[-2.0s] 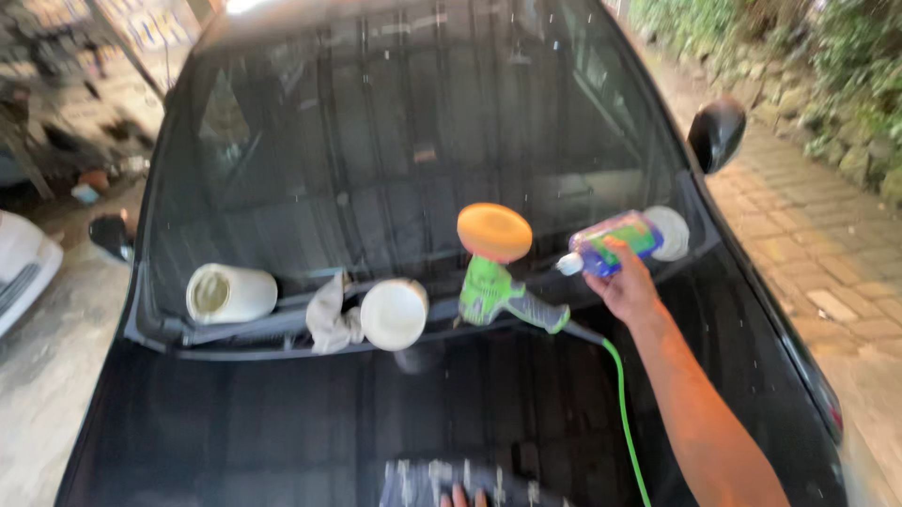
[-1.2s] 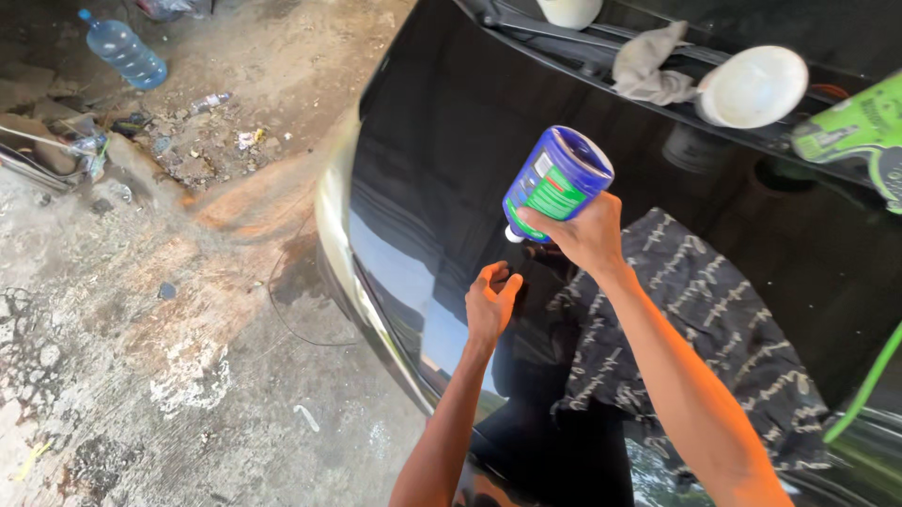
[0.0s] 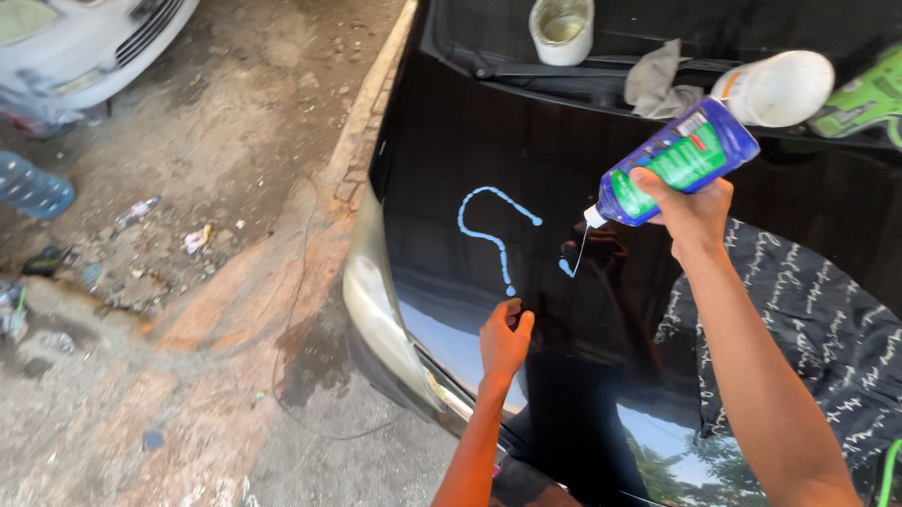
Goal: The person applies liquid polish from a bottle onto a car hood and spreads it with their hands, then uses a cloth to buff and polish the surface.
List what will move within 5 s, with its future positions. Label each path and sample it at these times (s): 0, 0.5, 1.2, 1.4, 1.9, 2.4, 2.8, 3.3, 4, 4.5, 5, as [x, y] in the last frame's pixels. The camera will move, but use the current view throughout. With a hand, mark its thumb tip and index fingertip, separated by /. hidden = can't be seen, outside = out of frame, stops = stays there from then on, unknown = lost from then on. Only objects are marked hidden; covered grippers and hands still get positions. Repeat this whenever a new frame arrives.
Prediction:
blue polish bottle with green label: [676, 163] [660, 74] [683, 48] stops
left hand: [528, 315]/[517, 302] [576, 320]/[563, 303] [537, 300]/[491, 279] [506, 228]/[455, 209] [565, 272]/[530, 226] [581, 393]/[536, 351] [466, 307]/[428, 298] [486, 300]/[448, 269] [547, 235]/[521, 205] [487, 199]/[450, 180] [536, 235]/[508, 206]
right hand: [638, 176]/[653, 164] [666, 55]/[645, 64] [617, 140]/[613, 163] [603, 282]/[609, 266] [666, 334]/[671, 324] [530, 254]/[530, 206] [520, 289]/[510, 238] [590, 214]/[605, 175] [546, 180]/[566, 137] [538, 308]/[531, 259] [554, 168]/[546, 135]

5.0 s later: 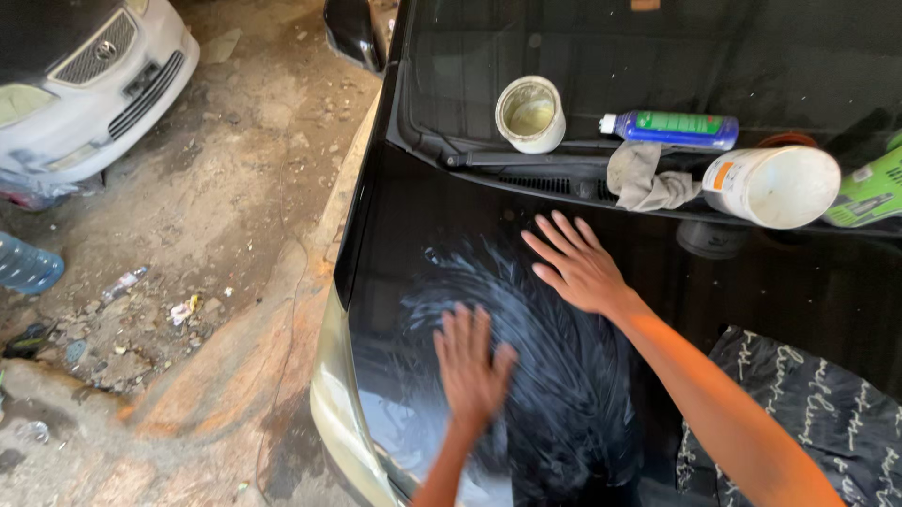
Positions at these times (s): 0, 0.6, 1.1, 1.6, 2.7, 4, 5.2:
left hand: [511, 348]/[480, 311] [482, 252]/[473, 218] [453, 418]/[409, 398] [467, 330]/[426, 304] [381, 281]/[351, 272] outside [590, 380]/[551, 332]
right hand: [531, 272]/[522, 234] [488, 295]/[496, 254] [420, 373]/[406, 320] [387, 290]/[379, 248] [382, 244]/[388, 202] outside [574, 342]/[597, 288]

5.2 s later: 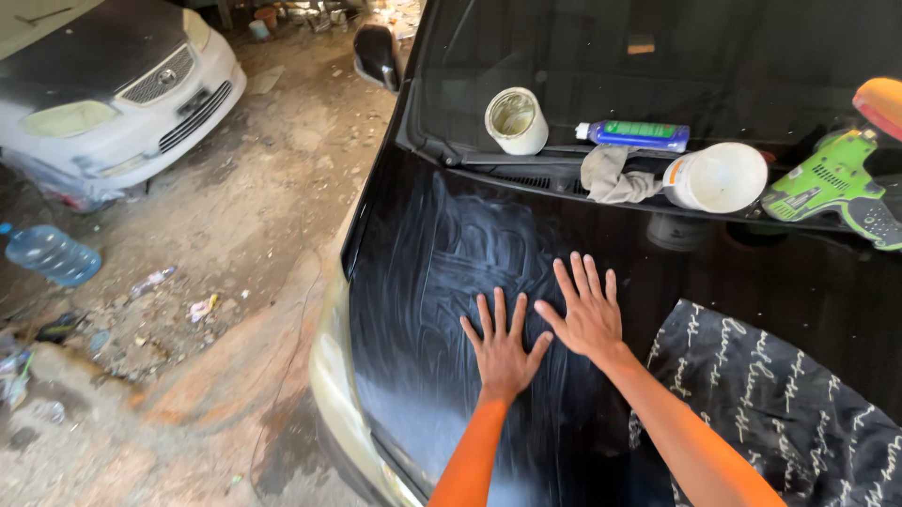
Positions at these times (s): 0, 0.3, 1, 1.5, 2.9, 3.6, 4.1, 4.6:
black cloth with white script pattern: [761, 408] [761, 408] [761, 408] [761, 408] [761, 408] [761, 408] [761, 408] [573, 478]
left hand: [550, 336]/[519, 296] [501, 281]/[463, 254] [525, 266]/[515, 231] [451, 353]/[417, 318] [424, 406]/[378, 389] outside outside/[629, 504] [543, 480]/[510, 429]
right hand: [539, 305]/[560, 260] [548, 238]/[575, 205] [556, 253]/[613, 235] [432, 336]/[427, 293] [428, 359]/[429, 314] outside/[521, 453] [745, 426]/[793, 398] [547, 499]/[565, 449]

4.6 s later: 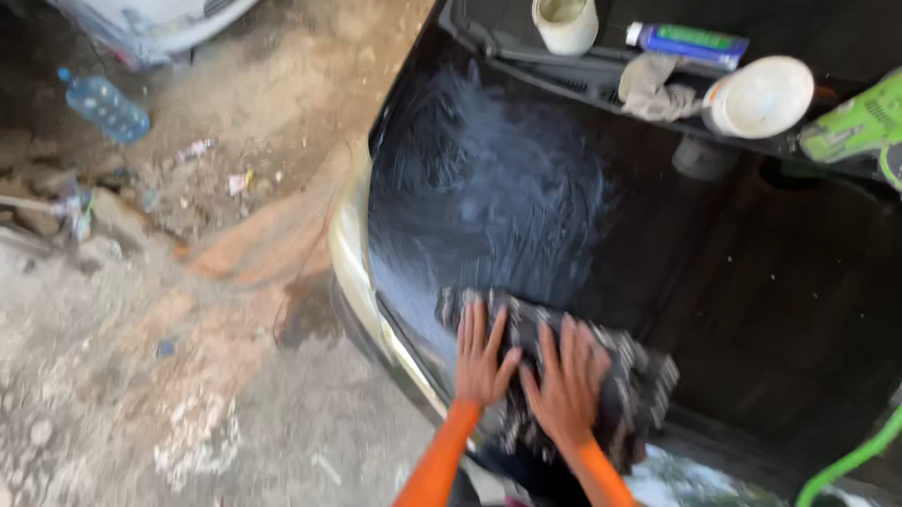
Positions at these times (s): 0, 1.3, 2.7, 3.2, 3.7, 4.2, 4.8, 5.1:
black cloth with white script pattern: [552, 377] [486, 390] [510, 257] [521, 283] [463, 398] [490, 267] [560, 234] [496, 353]
left hand: [521, 354]/[500, 310] [475, 384]/[476, 356] [490, 245]/[486, 218] [503, 246]/[499, 218] [459, 376]/[459, 346] [473, 253]/[465, 225] [559, 184]/[553, 150] [487, 333]/[488, 302]
right hand: [522, 372]/[547, 334] [480, 387]/[502, 362] [497, 248]/[517, 222] [511, 249]/[535, 225] [453, 370]/[473, 345] [476, 248]/[492, 222] [565, 197]/[592, 176] [489, 341]/[516, 321]

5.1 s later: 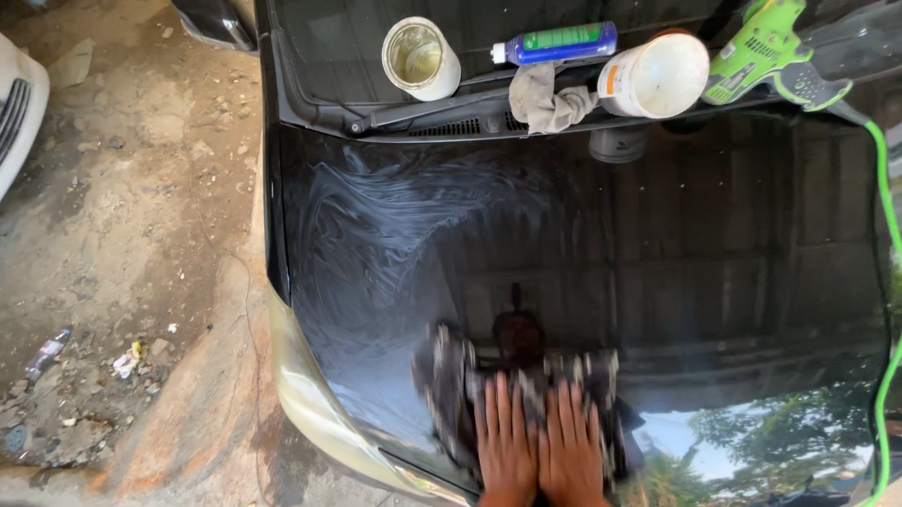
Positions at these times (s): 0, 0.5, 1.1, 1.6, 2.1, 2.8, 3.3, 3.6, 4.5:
black cloth with white script pattern: [521, 401] [488, 229] [481, 246] [492, 361] [485, 236] [516, 230] [535, 249] [511, 252] [478, 349]
left hand: [531, 417]/[511, 381] [498, 204]/[476, 173] [478, 227]/[458, 198] [515, 351]/[493, 317] [500, 240]/[483, 210] [528, 230]/[510, 197] [541, 228]/[525, 189] [527, 261]/[510, 226] [485, 346]/[461, 316]
right hand: [540, 427]/[553, 388] [507, 207]/[514, 174] [487, 232]/[489, 198] [517, 355]/[518, 318] [508, 243]/[511, 208] [536, 233]/[545, 197] [549, 231]/[559, 195] [536, 263]/[544, 225] [491, 351]/[494, 313]

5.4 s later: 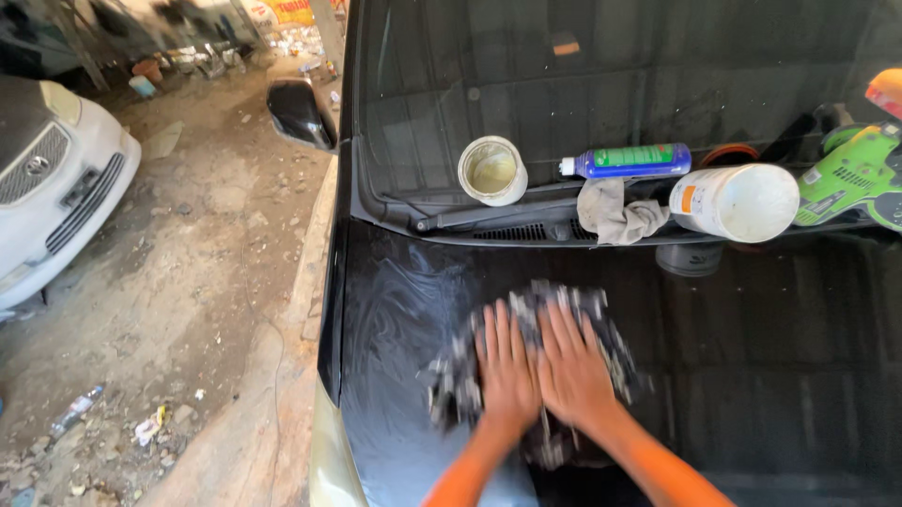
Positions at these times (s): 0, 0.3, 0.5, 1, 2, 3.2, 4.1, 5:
black cloth with white script pattern: [533, 369] [514, 307] [527, 442] [470, 320] [414, 289] [402, 468] [388, 405] [438, 304]
left hand: [531, 357]/[509, 322] [519, 303]/[495, 270] [533, 446]/[504, 404] [478, 306]/[454, 280] [417, 265]/[395, 239] [423, 467]/[406, 432] [396, 388]/[379, 359] [447, 307]/[437, 273]
right hand: [542, 360]/[548, 320] [525, 306]/[530, 270] [540, 455]/[545, 405] [486, 309]/[486, 273] [422, 267]/[429, 232] [413, 468]/[423, 424] [404, 393]/[407, 355] [444, 303]/[455, 267]

